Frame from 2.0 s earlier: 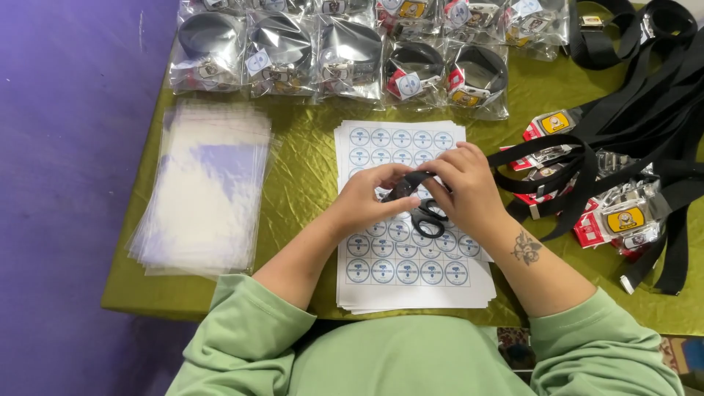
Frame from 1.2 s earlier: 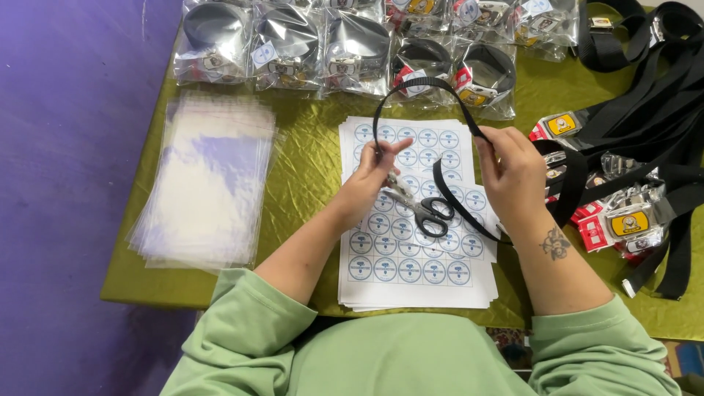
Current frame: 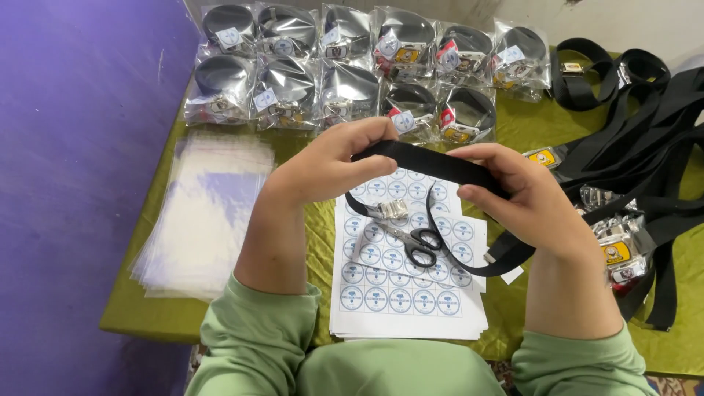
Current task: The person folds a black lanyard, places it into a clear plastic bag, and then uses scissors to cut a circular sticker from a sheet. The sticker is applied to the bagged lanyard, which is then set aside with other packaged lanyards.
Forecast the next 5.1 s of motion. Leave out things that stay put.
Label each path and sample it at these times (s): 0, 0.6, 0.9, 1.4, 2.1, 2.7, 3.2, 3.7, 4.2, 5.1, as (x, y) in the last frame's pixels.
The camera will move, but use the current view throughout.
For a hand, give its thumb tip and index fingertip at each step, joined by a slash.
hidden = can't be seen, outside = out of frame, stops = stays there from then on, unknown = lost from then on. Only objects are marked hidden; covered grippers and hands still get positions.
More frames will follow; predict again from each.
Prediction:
black lanyard strap with metal buckle: (435, 164) (425, 143) (425, 192) (386, 159) (358, 116) (418, 130) (460, 185) (445, 163) (440, 196) (460, 197)
left hand: (393, 163)/(383, 162) (342, 144)/(340, 147) (429, 176)/(411, 184) (344, 128)/(360, 112) (167, 61)/(157, 44) (376, 176)/(365, 142) (423, 236)/(429, 191) (398, 176)/(418, 157) (416, 189)/(431, 173) (435, 206)/(421, 214)
right hand: (462, 190)/(452, 158) (513, 152)/(505, 125) (447, 185)/(439, 155) (462, 167)/(454, 155) (488, 153)/(479, 134) (542, 137)/(549, 120) (504, 159)/(513, 128) (498, 148)/(497, 119) (461, 196)/(450, 184) (581, 178)/(566, 193)

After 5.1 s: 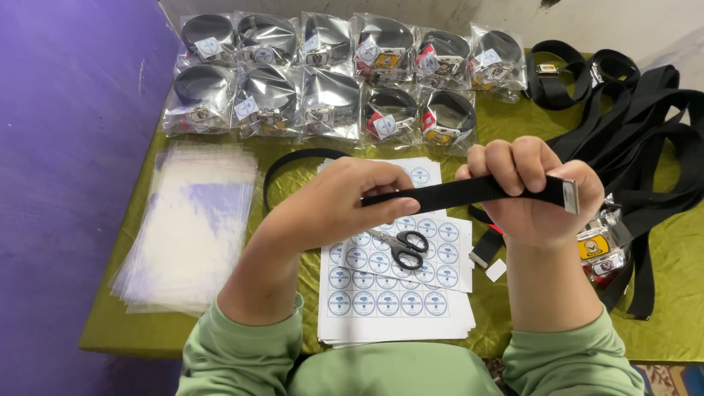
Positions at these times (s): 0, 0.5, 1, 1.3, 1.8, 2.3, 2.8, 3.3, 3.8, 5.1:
black lanyard strap with metal buckle: (440, 196) (427, 186) (413, 145) (440, 145) (426, 185) (418, 190) (408, 190) (416, 192) (420, 199) (415, 183)
left hand: (416, 206)/(404, 213) (373, 196)/(366, 203) (380, 166)/(373, 153) (425, 167)/(427, 150) (444, 196)/(445, 148) (399, 183)/(414, 170) (387, 192)/(390, 183) (397, 186)/(396, 182) (402, 193)/(407, 182) (400, 194)/(407, 167)
right hand: (552, 172)/(540, 187) (568, 157)/(552, 174) (459, 174)/(467, 174) (458, 162)/(469, 170) (464, 176)/(454, 171) (428, 181)/(430, 154) (422, 179)/(424, 174) (432, 179)/(438, 182) (426, 188)/(431, 177) (435, 194)/(431, 185)

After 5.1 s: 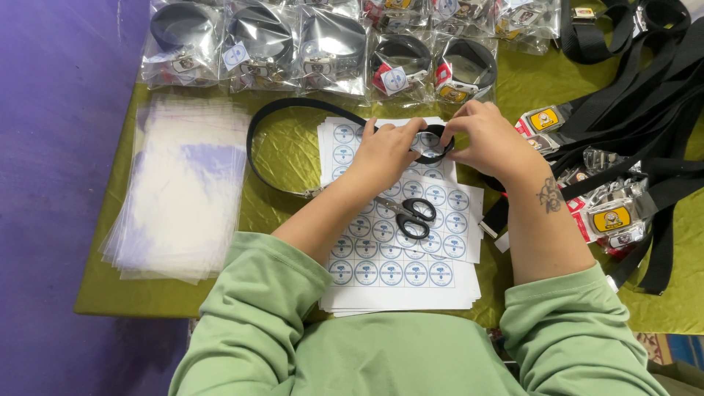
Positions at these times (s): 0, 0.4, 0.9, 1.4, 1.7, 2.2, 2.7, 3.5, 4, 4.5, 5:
black lanyard strap with metal buckle: (429, 144) (423, 145) (419, 140) (417, 146) (414, 146) (414, 144) (412, 147) (411, 154) (395, 145) (395, 142) (381, 135)
left hand: (413, 156)/(422, 126) (398, 153)/(395, 124) (410, 163)/(393, 138) (397, 157)/(398, 134) (388, 151)/(387, 129) (415, 171)/(382, 140) (392, 159)/(390, 135) (391, 161)/(398, 139) (388, 159)/(387, 150) (384, 150)/(381, 144) (359, 130)/(358, 140)
right hand: (450, 157)/(447, 147) (431, 160)/(448, 146) (414, 142)/(438, 108) (424, 159)/(419, 118) (422, 166)/(419, 125) (402, 147)/(428, 116) (420, 165)/(411, 117) (404, 144)/(418, 125) (405, 162)/(406, 154) (340, 234)/(327, 215) (375, 206)/(370, 187)

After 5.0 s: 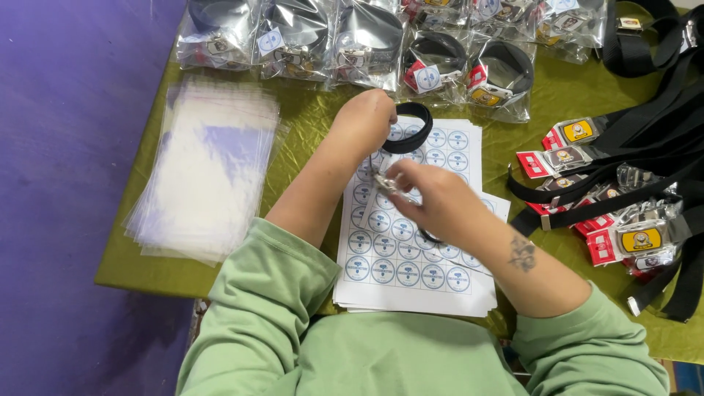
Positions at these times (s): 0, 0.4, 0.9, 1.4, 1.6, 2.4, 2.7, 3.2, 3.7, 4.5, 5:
black lanyard strap with metal buckle: (405, 129) (426, 144) (433, 141) (433, 120) (436, 106) (444, 135) (443, 128) (441, 126) (443, 133) stops
clear plastic bag: hidden hidden hidden hidden hidden hidden hidden hidden hidden (212, 154) (300, 146)
left hand: (382, 122)/(380, 132) (405, 131)/(417, 129) (429, 148)/(425, 140) (418, 102)/(398, 103) (427, 101)/(411, 116) (414, 154)/(432, 140) (411, 150)/(424, 128) (411, 146)/(424, 116) (396, 132)/(399, 103) (243, 141)/(226, 118) (320, 171)/(322, 134)
right hand: (393, 199)/(391, 179) (450, 168)/(442, 139) (445, 166)/(448, 149) (442, 144)/(448, 144) (446, 134)/(448, 131) (465, 141)/(463, 124) (449, 156)/(453, 141) (445, 155)/(449, 144) (446, 164)/(454, 153) (437, 171)/(449, 156) (437, 167)/(453, 153)

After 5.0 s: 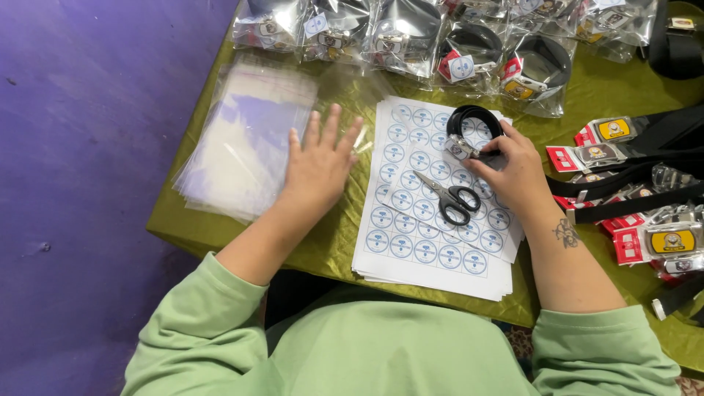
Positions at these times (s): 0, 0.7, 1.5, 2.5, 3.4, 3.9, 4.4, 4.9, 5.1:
black lanyard strap with metal buckle: (474, 133) (477, 120) (491, 164) (476, 147) (481, 145) (505, 129) stops
clear plastic bag: (336, 132) (362, 136) (362, 136) (362, 136) (362, 136) (363, 136) (368, 136) (361, 136) (353, 135)
left hand: (352, 158)/(357, 122) (476, 135)/(445, 110) (461, 160)/(469, 132) (457, 138)/(459, 125) (465, 157)/(461, 122) (442, 145)/(423, 128) (423, 143)/(441, 123) (397, 125)/(411, 113) (382, 126)/(393, 120)
right hand: (468, 164)/(485, 151) (468, 157)/(492, 148) (514, 137)/(501, 131) (465, 183)/(495, 120) (486, 169)/(490, 133) (512, 142)/(514, 125) (519, 140)/(519, 123) stops

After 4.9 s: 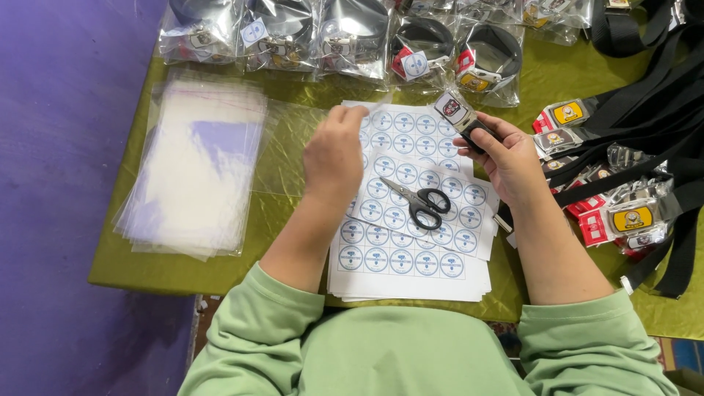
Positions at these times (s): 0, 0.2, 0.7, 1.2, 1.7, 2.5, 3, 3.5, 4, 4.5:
black lanyard strap with metal buckle: (463, 121) (463, 121) (462, 121) (462, 121) (471, 115) (482, 99) (435, 149) (438, 139) (442, 136) (452, 132)
clear plastic bag: (313, 146) (305, 146) (295, 146) (303, 142) (334, 110) (355, 100) (364, 107) (367, 105) (385, 95) (402, 89)
left hand: (350, 130)/(363, 116) (335, 133)/(346, 125) (332, 137)/(340, 122) (344, 144)/(338, 121) (392, 139)/(411, 132) (381, 136)/(387, 129) (393, 151)/(394, 129) (387, 150)/(402, 117) (409, 160)/(439, 132) (427, 174)/(459, 145)
right hand: (475, 132)/(474, 115) (475, 133)/(474, 115) (474, 133)/(473, 116) (474, 132)/(473, 114) (481, 129)/(480, 110) (493, 120)/(491, 101) (455, 166)/(441, 137) (431, 163)/(449, 127) (432, 154)/(457, 122) (443, 151)/(469, 114)

